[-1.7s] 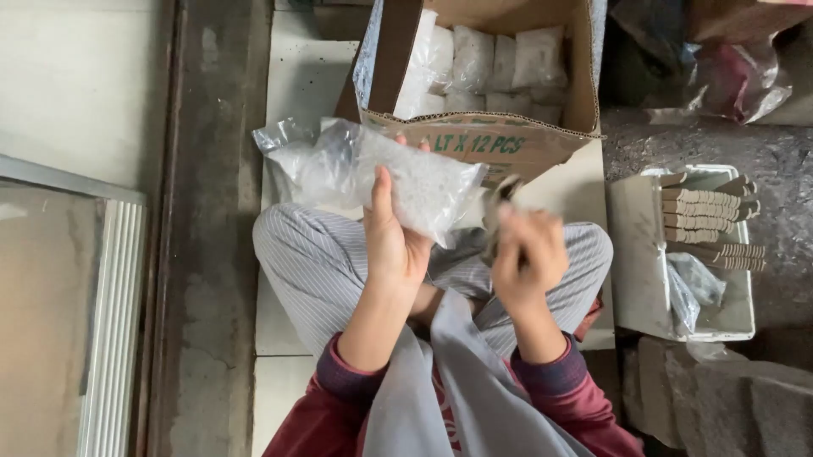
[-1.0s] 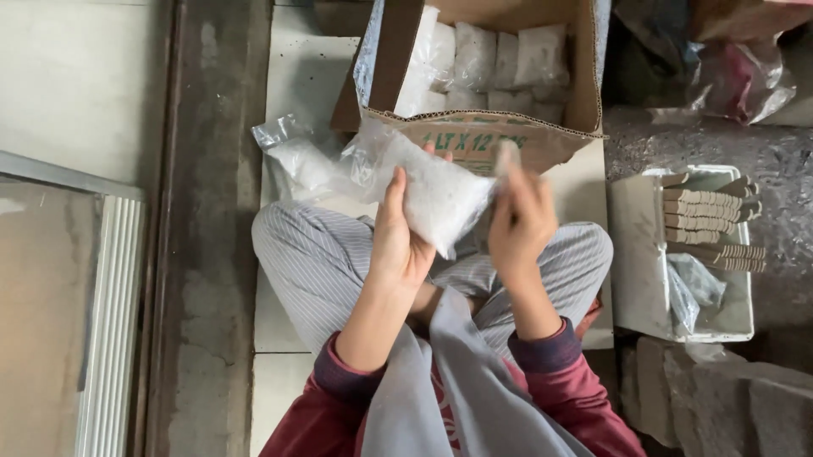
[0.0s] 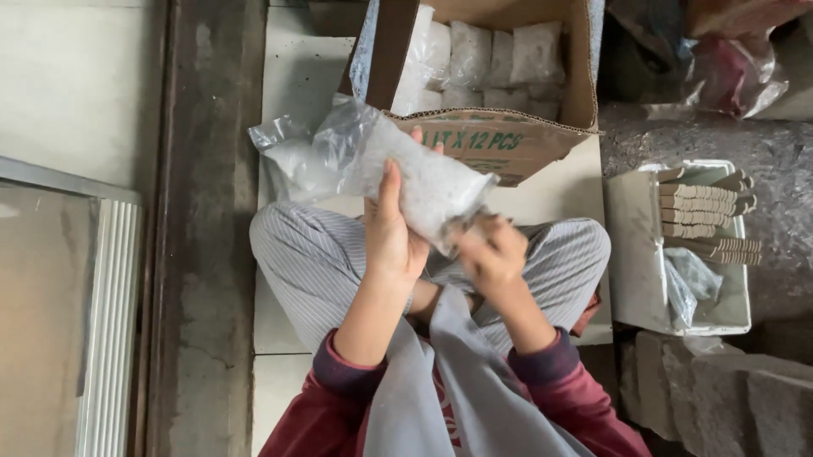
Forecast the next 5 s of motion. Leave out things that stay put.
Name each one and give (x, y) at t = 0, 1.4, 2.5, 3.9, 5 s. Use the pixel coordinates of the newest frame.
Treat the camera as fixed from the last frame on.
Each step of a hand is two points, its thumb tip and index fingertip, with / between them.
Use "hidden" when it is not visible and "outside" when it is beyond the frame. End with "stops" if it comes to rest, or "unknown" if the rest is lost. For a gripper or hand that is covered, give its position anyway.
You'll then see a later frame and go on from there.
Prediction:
clear plastic bag of white granules: (417, 180) (419, 185) (421, 212) (355, 190) (297, 166)
olive-grey wiping cloth: (465, 234) (468, 243) (544, 185) (380, 252) hidden
left hand: (392, 162)/(403, 136) (429, 213)/(415, 173) (382, 233)/(412, 162) (333, 173)/(310, 170) (284, 166)/(268, 159)
right hand: (460, 241)/(452, 235) (454, 264)/(469, 268) (587, 193)/(573, 181) (394, 208)/(384, 206) (316, 163)/(344, 152)

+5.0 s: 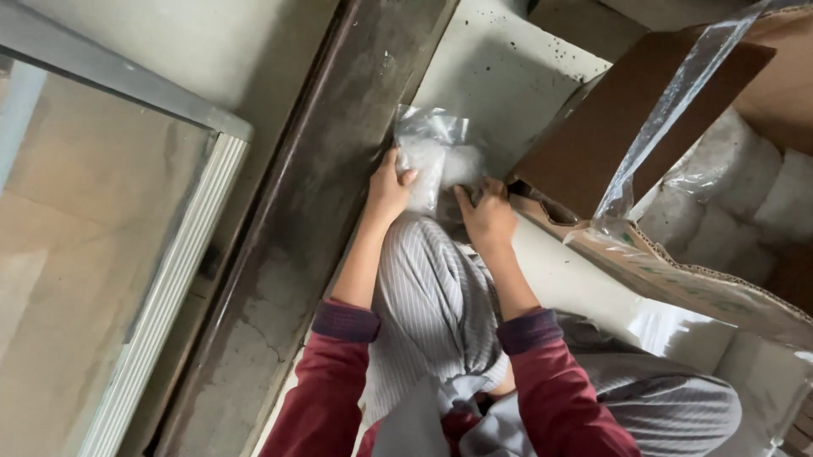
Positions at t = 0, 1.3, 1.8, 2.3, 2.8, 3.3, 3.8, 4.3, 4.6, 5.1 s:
clear plastic bag of white granules: hidden hidden hidden hidden hidden (680, 219) (656, 207) outside outside outside
open cardboard box with green print: (699, 190) (699, 190) (699, 190) (699, 190) (717, 204) (758, 214) (794, 206) outside stops
left hand: (415, 170)/(397, 150) (425, 188)/(431, 138) (469, 191)/(447, 151) (727, 296)/(757, 275) (679, 359)/(701, 339) (690, 337)/(717, 325) (693, 324)/(720, 311) (797, 334)/outside outside outside
right hand: (456, 188)/(488, 184) (453, 178)/(466, 145) (483, 235)/(509, 192) (780, 386)/outside outside (698, 224)/(680, 229) (652, 181)/(656, 190) outside outside outside

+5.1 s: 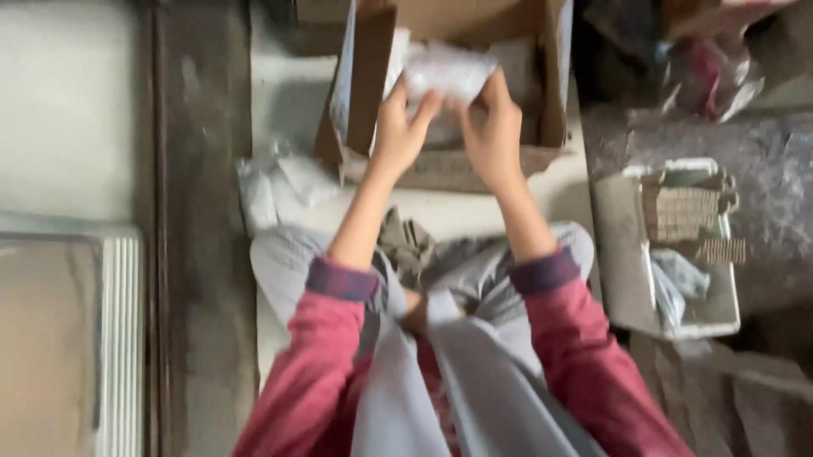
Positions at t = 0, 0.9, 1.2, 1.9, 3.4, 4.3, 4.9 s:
clear plastic bag of white granules: (448, 76) (434, 83) (416, 86) (378, 189) (379, 176) (424, 215) (409, 205)
olive-grey wiping cloth: (406, 244) (406, 244) (406, 244) (409, 259) (383, 183) (432, 153) (421, 200)
left hand: (437, 91)/(430, 70) (432, 86)/(419, 112) (398, 78)/(397, 108) (357, 184)/(355, 174) (368, 195)/(401, 216) (421, 216)/(422, 252) (392, 213)/(427, 202)
right hand: (455, 96)/(467, 76) (448, 111)/(451, 64) (463, 100)/(494, 57) (421, 247)/(410, 240) (397, 195)/(401, 135) (454, 153)/(449, 175) (432, 211)/(422, 159)

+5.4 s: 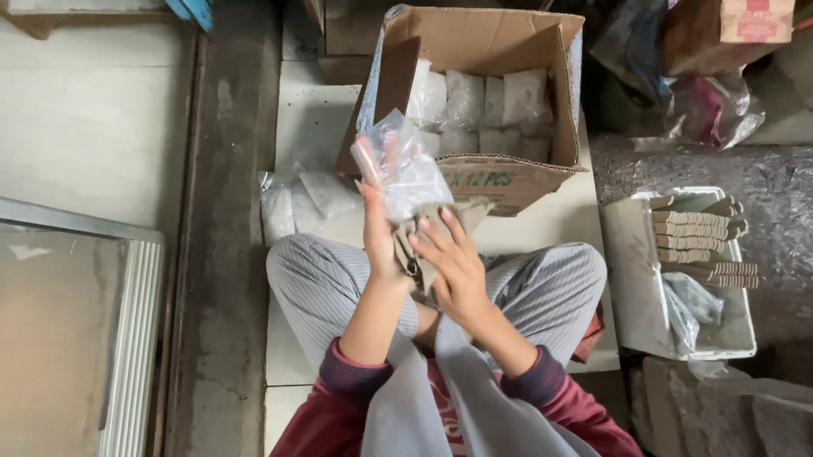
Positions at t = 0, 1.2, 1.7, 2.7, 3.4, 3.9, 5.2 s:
clear plastic bag of white granules: (409, 178) (381, 195) (391, 204) (383, 200) (438, 216) (477, 199) (445, 259)
olive-grey wiping cloth: (432, 239) (449, 230) (470, 233) (467, 244) (477, 211) (514, 236) (450, 279)
left hand: (353, 173)/(410, 168) (305, 201)/(316, 156) (304, 202)/(326, 159) (298, 204)/(308, 160) (392, 200)/(422, 161) (414, 181)/(406, 143) (441, 240)/(442, 242)
right hand: (432, 280)/(411, 239) (440, 240)/(429, 251) (481, 213)/(462, 213) (476, 235)/(465, 229) (472, 235)/(477, 203) (476, 230)/(495, 226) (456, 241)/(453, 248)

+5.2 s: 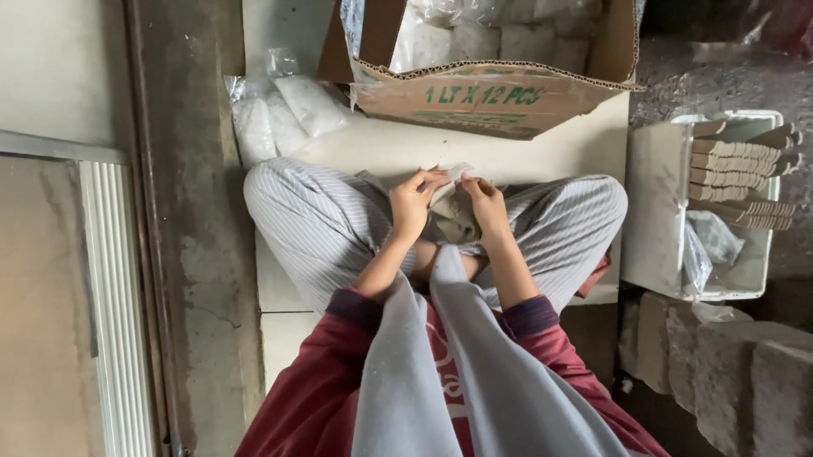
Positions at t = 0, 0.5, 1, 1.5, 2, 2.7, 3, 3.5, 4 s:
olive-grey wiping cloth: (455, 218) (455, 218) (455, 218) (455, 218) (477, 215) (465, 201) (461, 200) (459, 201) (475, 191)
left hand: (446, 175)/(448, 178) (453, 191)/(446, 172) (452, 190)/(447, 178) (439, 192)/(440, 187) (431, 180)/(431, 179) (432, 174)/(430, 174) (437, 179)/(437, 175) (434, 181)/(431, 179) (453, 186)/(451, 184)
right hand: (463, 175)/(459, 182) (457, 174)/(455, 177) (453, 181)/(455, 185) (459, 180)/(458, 186) (495, 179)/(475, 185) (443, 200)/(430, 187) (450, 198)/(441, 187) (453, 199)/(455, 179) (477, 190)/(474, 193)

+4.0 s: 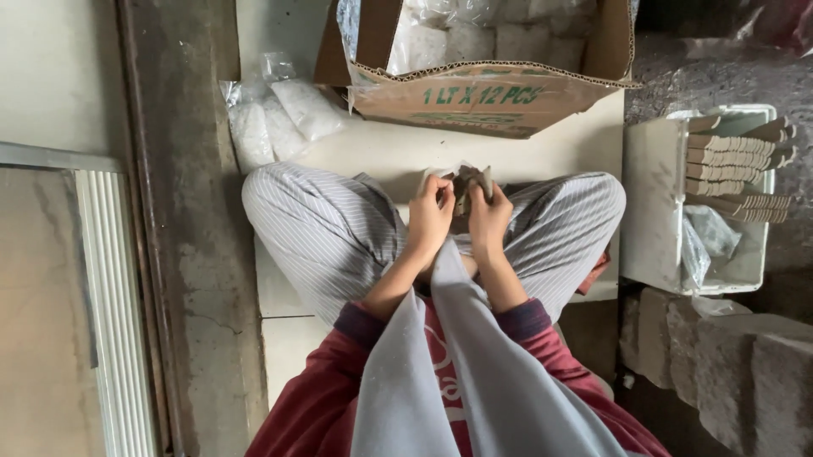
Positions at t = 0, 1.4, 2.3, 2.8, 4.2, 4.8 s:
clear plastic bag of white granules: (447, 188) (483, 199) (474, 212) (479, 220) (479, 231) (477, 225)
olive-grey wiping cloth: (473, 190) (540, 183) (543, 198) (546, 193) (545, 228) (542, 211)
left hand: (450, 186)/(448, 184) (484, 151)/(469, 148) (472, 166)/(458, 167) (462, 183)/(467, 178) (465, 181)/(464, 178) (464, 173)/(461, 170)
right hand: (474, 189)/(471, 192) (481, 199)/(496, 182) (489, 210)/(498, 214) (487, 190)/(520, 159) (503, 207)/(543, 192) (499, 202)/(520, 166)

